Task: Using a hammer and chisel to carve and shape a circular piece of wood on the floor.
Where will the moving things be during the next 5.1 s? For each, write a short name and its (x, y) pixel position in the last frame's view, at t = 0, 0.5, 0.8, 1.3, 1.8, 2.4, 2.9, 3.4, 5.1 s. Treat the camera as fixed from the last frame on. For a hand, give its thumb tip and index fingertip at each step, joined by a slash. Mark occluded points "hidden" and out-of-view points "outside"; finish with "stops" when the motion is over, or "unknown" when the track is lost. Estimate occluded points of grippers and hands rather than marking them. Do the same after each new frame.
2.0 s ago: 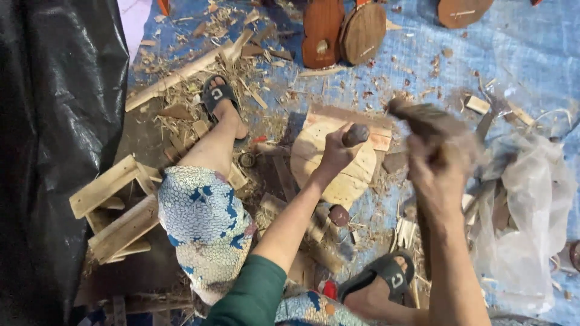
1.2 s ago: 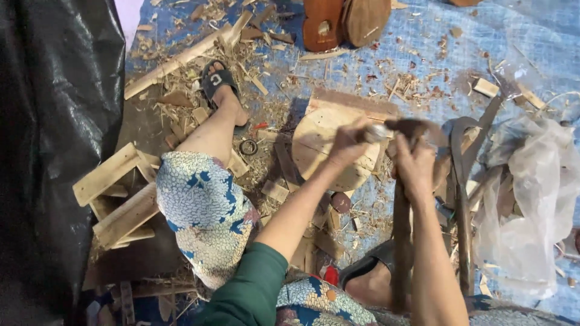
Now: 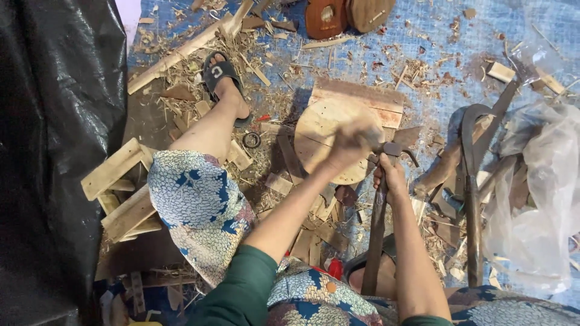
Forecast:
claw hammer with long wooden handle: (380, 204) (379, 203) (378, 205) (374, 206) (414, 188) (408, 196) (408, 196) (406, 197) (427, 164)
wood-handled chisel: (361, 138) (368, 140) (372, 160) (363, 144) (334, 113) (360, 144) (368, 152) (369, 153) (352, 126)
left hand: (378, 138)/(377, 135) (399, 144)/(391, 143) (402, 174)/(398, 164) (392, 147)/(384, 143) (357, 112)/(349, 119) (382, 146)/(383, 140) (394, 158)/(386, 157) (395, 162)/(391, 156) (373, 123)/(367, 123)
right hand: (382, 152)/(381, 162) (379, 160)/(378, 168) (378, 157)/(377, 169) (376, 159)/(375, 166) (440, 147)/(426, 152) (441, 157)/(427, 165) (440, 157)/(426, 165) (437, 159)/(423, 168) (411, 125)/(411, 122)

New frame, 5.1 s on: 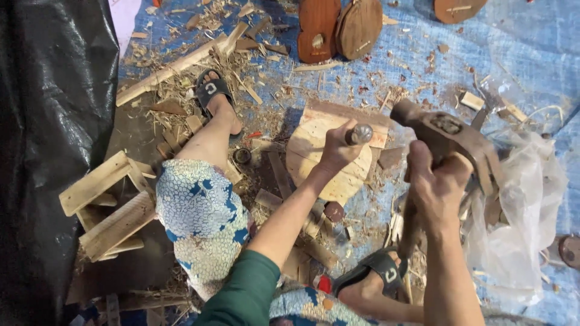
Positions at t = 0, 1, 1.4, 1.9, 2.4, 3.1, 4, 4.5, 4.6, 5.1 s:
claw hammer with long wooden handle: (424, 172) (381, 211) (388, 178) (415, 176) (366, 222) (366, 220) (384, 217) stops
wood-handled chisel: (349, 137) (364, 164) (375, 180) (351, 149) (360, 170) (283, 156) (370, 171) (370, 163) (370, 162) (370, 153)
round pale wooden disc: (329, 159) (329, 159) (329, 159) (329, 159) (329, 159) (337, 156) (344, 151) stops
left hand: (369, 134)/(364, 135) (381, 163)/(384, 154) (385, 186)/(404, 169) (372, 156)/(375, 141) (382, 173)/(376, 167) (295, 156)/(291, 160) (394, 181)/(396, 176) (392, 175)/(396, 167) (394, 173)/(396, 166) (393, 161)/(389, 153)
right hand: (409, 136)/(408, 133) (372, 168)/(379, 161) (382, 152)/(383, 155) (403, 151)/(412, 150) (387, 162)/(377, 171) (394, 182)/(387, 188) (432, 185)/(419, 196) (428, 186)/(418, 196) (427, 185)/(416, 195) (428, 181)/(410, 189)

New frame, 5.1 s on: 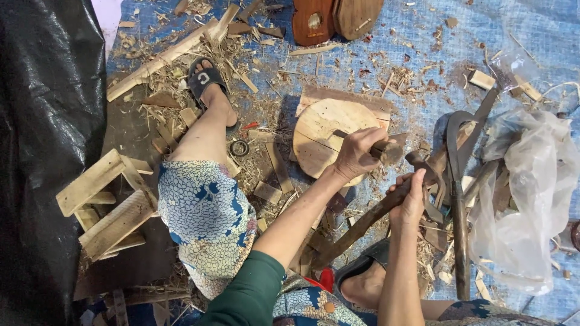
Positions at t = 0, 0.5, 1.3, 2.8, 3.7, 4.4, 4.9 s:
claw hammer with long wooden handle: (384, 206) (382, 206) (382, 205) (441, 140) (430, 137) (384, 214) (374, 220)
wood-handled chisel: (366, 143) (365, 143) (367, 144) (361, 122) (355, 115) (377, 141) (377, 161)
left hand: (390, 151)/(386, 143) (386, 151)/(388, 141) (388, 152)/(393, 140) (382, 123)/(375, 122) (370, 118)/(368, 112) (399, 147)/(399, 134) (406, 166)/(402, 163)
right hand: (427, 170)/(409, 179) (420, 167)/(402, 177) (416, 167)/(399, 177) (414, 116)/(422, 111) (393, 111)/(406, 111) (389, 152)/(385, 164) (384, 174)/(386, 174)

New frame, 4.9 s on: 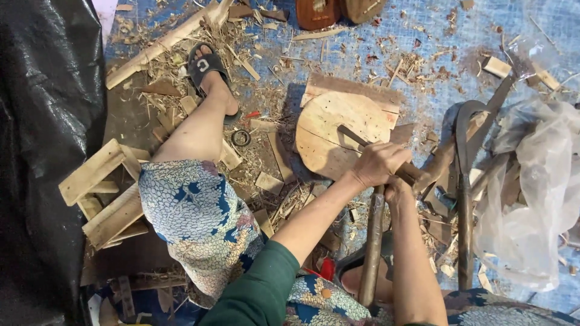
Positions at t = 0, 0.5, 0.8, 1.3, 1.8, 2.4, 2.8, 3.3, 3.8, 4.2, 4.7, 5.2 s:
claw hammer with long wooden handle: (376, 216) (426, 218) (419, 201) (434, 209) (421, 198) (376, 206) (374, 203) (373, 204) (374, 209) (439, 176) (446, 152) (436, 173)
wood-handled chisel: (381, 156) (379, 134) (372, 130) (376, 129) (370, 130) (375, 161) (375, 141) (375, 155) (357, 132) (359, 120) (356, 124) (357, 117)
left hand: (410, 162)/(407, 158) (403, 135)/(395, 132) (404, 129)/(390, 125) (406, 133)/(393, 128) (397, 138)/(387, 126) (397, 172)/(397, 162) (398, 146)/(393, 141) (401, 158)/(396, 156) (383, 133)/(378, 130) (377, 121)/(368, 123) stops
right hand: (388, 169)/(390, 169) (481, 157)/(461, 150) (442, 147)/(429, 151) (475, 163)/(468, 173) (440, 142)/(429, 166) (387, 160)/(379, 165) (386, 165)/(379, 171) (376, 162)/(372, 168) (382, 153)/(378, 167) (453, 139)/(452, 134) (422, 126)/(431, 122) (421, 121)/(427, 133)

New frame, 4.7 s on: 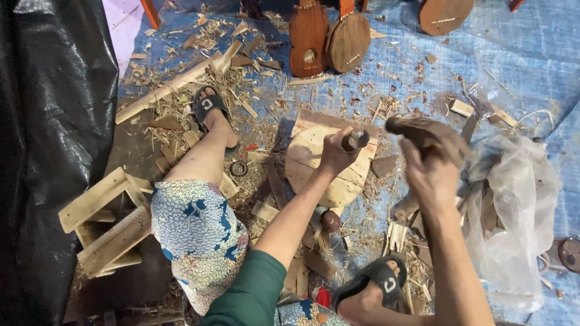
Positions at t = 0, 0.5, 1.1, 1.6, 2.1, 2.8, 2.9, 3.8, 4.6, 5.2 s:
claw hammer with long wooden handle: (428, 163) (424, 185) (361, 222) (359, 215) (358, 217) (359, 218) (360, 218) (374, 224) (365, 230) (359, 231)
wood-handled chisel: (347, 142) (347, 136) (365, 176) (355, 166) (304, 138) (371, 165) (374, 164) (275, 157) (284, 172) (286, 168)
round pale wooden disc: (327, 167) (327, 167) (327, 167) (327, 167) (327, 167) (327, 167) (327, 167) (330, 163) (338, 181) (337, 179)
left hand: (364, 139)/(356, 142) (364, 136)/(355, 140) (389, 180)/(385, 176) (375, 165)/(370, 166) (328, 128)/(325, 131) (392, 175)/(399, 160) (393, 174)/(399, 160) (288, 152)/(282, 159) (299, 172)/(293, 177) (298, 169)/(292, 170)
right hand: (404, 141)/(413, 137) (403, 137)/(410, 147) (368, 168)/(367, 170) (364, 165)/(363, 179) (363, 164)/(362, 176) (363, 175)/(364, 183) (362, 176)/(362, 184) (397, 177)/(392, 187) (389, 198)/(389, 201) (404, 174)/(404, 177)

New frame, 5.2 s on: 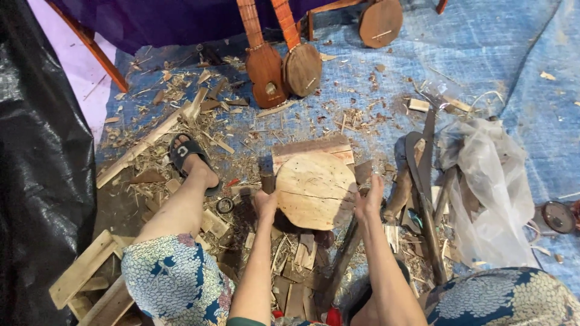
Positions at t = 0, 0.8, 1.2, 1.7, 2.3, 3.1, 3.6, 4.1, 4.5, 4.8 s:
claw hammer with long wooden handle: (351, 237) (351, 237) (351, 237) (351, 237) (351, 237) (351, 237) (351, 237) (351, 237) (351, 237) (325, 251)
wood-handled chisel: (267, 190) (266, 186) (264, 185) (316, 183) (355, 182) (358, 186) (346, 177) (337, 188) (341, 191) (338, 183)
round pale wooden disc: (315, 190) (314, 190) (314, 182) (311, 178) (310, 180) (313, 184) (309, 181) (303, 179) stops
left hand: (278, 188)/(274, 191) (275, 190)/(272, 190) (277, 186)/(275, 187) (334, 190)/(338, 174) (272, 182)/(265, 176) (281, 182)/(274, 171) (287, 180)/(272, 167) (363, 184)/(362, 164) (362, 197)/(361, 190) (356, 189)/(350, 178)
right hand: (374, 173)/(377, 176) (348, 185)/(356, 189) (351, 188)/(361, 183) (348, 173)/(338, 166) (376, 178)/(382, 177) (393, 181)/(397, 183) (365, 171)/(371, 171) (374, 186)/(380, 175) (353, 217)/(360, 217) (349, 214)/(357, 217)

